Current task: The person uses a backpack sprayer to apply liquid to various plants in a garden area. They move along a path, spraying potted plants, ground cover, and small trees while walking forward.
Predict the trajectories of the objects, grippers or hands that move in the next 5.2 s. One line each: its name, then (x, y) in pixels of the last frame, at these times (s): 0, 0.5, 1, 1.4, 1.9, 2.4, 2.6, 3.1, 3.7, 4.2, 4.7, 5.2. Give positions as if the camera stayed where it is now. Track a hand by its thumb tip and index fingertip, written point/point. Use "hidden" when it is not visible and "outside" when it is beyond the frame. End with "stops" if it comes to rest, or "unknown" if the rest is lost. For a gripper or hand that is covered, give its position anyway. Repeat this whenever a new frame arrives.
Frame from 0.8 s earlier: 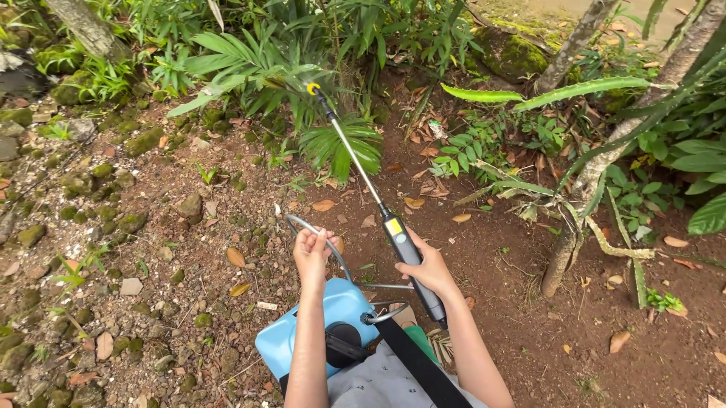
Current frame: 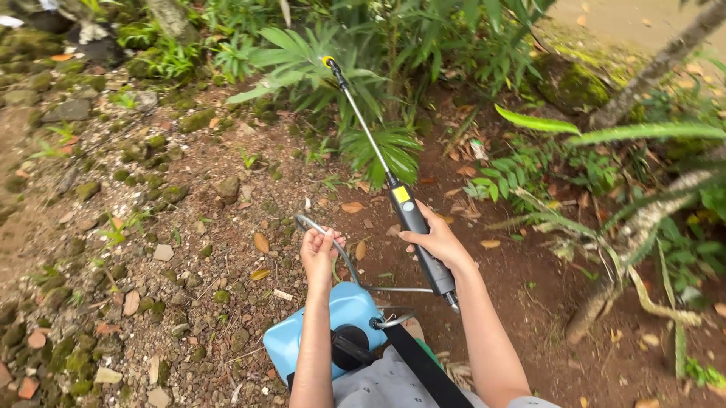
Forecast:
gray spray wand with yellow nozzle: (400, 194) (391, 152) (407, 146) (414, 149) (430, 163) (463, 185) (475, 206) (564, 284) (627, 317) outside outside outside
gray sprayer hose: (330, 238) (322, 221) (335, 214) (345, 217) (347, 216) (365, 216) (377, 221) (421, 249) (477, 271) (559, 341) (585, 392) (586, 399)
left hand: (330, 232)/(328, 227) (319, 215)/(316, 212) (334, 209)/(331, 206) (344, 209)/(341, 206) (345, 207)/(342, 204) (362, 205)/(360, 202) (376, 213)/(374, 210) (422, 241)/(421, 237) (479, 260)/(477, 256) (563, 332)/(558, 324) (590, 379)/(583, 372) (590, 387)/(583, 377)
right hand: (400, 237)/(413, 204) (393, 189)/(404, 159) (409, 185)/(421, 154) (415, 185)/(427, 157) (426, 195)/(440, 170) (453, 217)/(474, 193) (462, 239)/(485, 217) (531, 310)/(568, 301) (598, 348)/(635, 333) outside outside outside

